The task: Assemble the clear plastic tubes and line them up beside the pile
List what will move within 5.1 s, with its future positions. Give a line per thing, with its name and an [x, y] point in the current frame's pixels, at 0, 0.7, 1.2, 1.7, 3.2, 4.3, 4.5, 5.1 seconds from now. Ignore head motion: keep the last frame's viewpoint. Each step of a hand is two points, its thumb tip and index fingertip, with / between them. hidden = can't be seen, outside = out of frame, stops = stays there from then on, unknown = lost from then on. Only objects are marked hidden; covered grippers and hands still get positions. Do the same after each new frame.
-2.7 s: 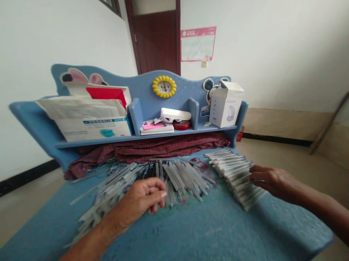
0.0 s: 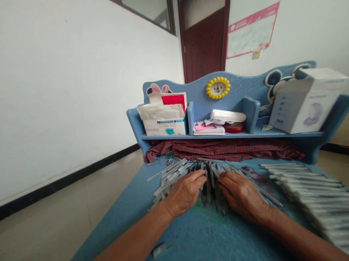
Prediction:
clear plastic pen tube: [224, 184] [224, 188] [228, 191] [227, 195] [225, 200] [244, 191] [243, 192] [239, 182]
thin pen refill: hidden hidden hidden hidden [190, 186] [193, 168] [194, 169] [203, 175]
left hand: [200, 185]/[209, 182] [209, 190]/[218, 184] [194, 186]/[195, 189] [202, 190]/[205, 194] [195, 190]/[194, 194] [184, 173]/[185, 174] [184, 175]/[185, 174] [188, 178]/[188, 178]
right hand: [223, 185]/[217, 188] [221, 174]/[221, 184] [220, 178]/[225, 188] [217, 181]/[223, 194] [215, 187]/[221, 200] [233, 173]/[234, 175] [233, 174]/[234, 177] [231, 180]/[231, 182]

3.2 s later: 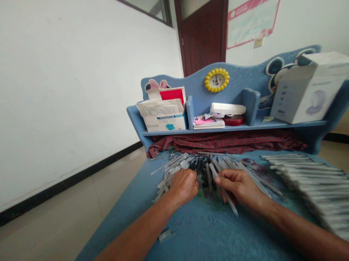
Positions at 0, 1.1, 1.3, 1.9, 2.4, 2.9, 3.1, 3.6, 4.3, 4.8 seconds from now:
clear plastic pen tube: [224, 189] [243, 181] [241, 182] [238, 173] [228, 182] [229, 179] [229, 179] [229, 180] [225, 185] [224, 186]
thin pen refill: [191, 178] [193, 161] [194, 162] [202, 167] [217, 179] hidden hidden hidden hidden hidden
left hand: [195, 182]/[195, 185] [184, 166]/[185, 166] [184, 167]/[185, 167] [188, 170]/[188, 170] [211, 181]/[205, 182] [207, 185]/[207, 187] [203, 186]/[205, 188] [203, 183]/[204, 184] [202, 168]/[204, 165] [205, 168]/[206, 167]
right hand: [214, 177]/[220, 189] [232, 164]/[233, 166] [232, 165]/[233, 168] [230, 171]/[230, 173] [224, 180]/[221, 182] [223, 179]/[223, 180] [222, 178]/[223, 180] [223, 179]/[223, 180] [220, 184]/[221, 187] [220, 185]/[223, 192]

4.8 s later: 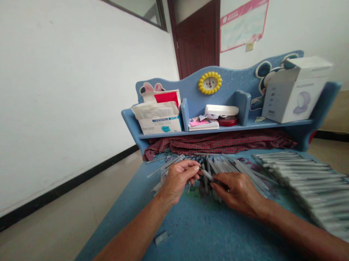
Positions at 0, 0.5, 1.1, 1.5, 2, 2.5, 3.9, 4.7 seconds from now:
clear plastic pen tube: [219, 186] [219, 187] [220, 189] [219, 192] [220, 196] stops
small black pen plug: [201, 168] [201, 170] [203, 172] [201, 175] [200, 176] [200, 175] hidden [199, 176]
left hand: [200, 169]/[201, 168] [202, 170]/[203, 169] [202, 171]/[204, 171] [201, 174]/[203, 174] [201, 176]/[203, 176] [201, 173]/[203, 170] [201, 173]/[198, 182] [200, 170]/[199, 179]
right hand: [215, 185]/[219, 191] [215, 186]/[218, 191] [214, 187]/[218, 194] [213, 190]/[219, 199] [211, 190]/[223, 202] stops

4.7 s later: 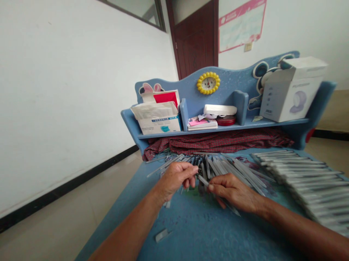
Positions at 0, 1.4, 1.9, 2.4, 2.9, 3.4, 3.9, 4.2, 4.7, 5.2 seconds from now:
clear plastic pen tube: [218, 195] [219, 196] [218, 196] [220, 192] [217, 191] [217, 190] [215, 182] [215, 192] [217, 198] [217, 200]
small black pen plug: [197, 175] hidden hidden hidden hidden hidden hidden [233, 195] [233, 210] [234, 212]
clear plastic pen cap: hidden hidden hidden hidden hidden hidden [195, 180] [196, 181] [198, 183] [200, 187]
left hand: [199, 168]/[198, 178] [200, 176]/[199, 178] [200, 175]/[200, 174] [187, 183]/[185, 188] [179, 182]/[176, 187] [181, 181]/[180, 183] [197, 180]/[200, 173] [197, 177]/[195, 177] [196, 177]/[195, 177] [200, 180]/[199, 180]
right hand: [208, 187]/[220, 201] [208, 188]/[218, 202] [207, 188]/[216, 201] [208, 183]/[219, 196] [207, 183]/[219, 198] [209, 181]/[219, 196] [211, 185]/[213, 182] [212, 196]/[205, 195] [213, 201]/[202, 199] [213, 202]/[202, 200]

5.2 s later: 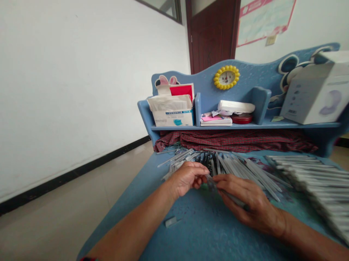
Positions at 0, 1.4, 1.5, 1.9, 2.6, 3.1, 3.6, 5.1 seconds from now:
clear plastic pen tube: [228, 195] [227, 200] [226, 201] [227, 202] [222, 195] [217, 181] [233, 175] outside
small black pen plug: [247, 208] [246, 232] [245, 233] [245, 232] [240, 223] [250, 206] [261, 188] hidden
clear plastic pen cap: [210, 181] [211, 175] [211, 175] [213, 177] [210, 172] [206, 163] [218, 165] hidden
left hand: [210, 173]/[209, 174] [213, 163]/[210, 172] [213, 164]/[209, 173] [213, 166]/[208, 175] [211, 161]/[207, 172] [207, 154]/[202, 163] [215, 159]/[211, 169] [237, 195]/[229, 203]
right hand: [225, 195]/[214, 192] [222, 202]/[213, 200] [222, 202]/[213, 199] [221, 202]/[213, 198] [216, 196]/[211, 191] [221, 189]/[208, 176] [231, 180]/[223, 174] outside

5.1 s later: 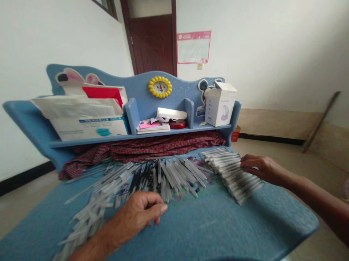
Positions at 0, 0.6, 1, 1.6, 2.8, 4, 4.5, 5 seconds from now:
clear plastic pen tube: hidden hidden hidden hidden hidden [150, 191] [138, 211] [141, 196]
left hand: [169, 207]/[163, 221] [166, 207]/[161, 222] [166, 208]/[159, 224] [164, 207]/[157, 223] [138, 194]/[134, 203] [136, 191]/[136, 195] [140, 194]/[140, 197] [139, 197]/[137, 201]
right hand: [245, 169]/[241, 171] [245, 169]/[240, 171] [246, 165]/[240, 165] [246, 165]/[242, 165] [181, 212]/[185, 218] [147, 217]/[147, 220] [137, 218]/[129, 223] [146, 202]/[145, 207]

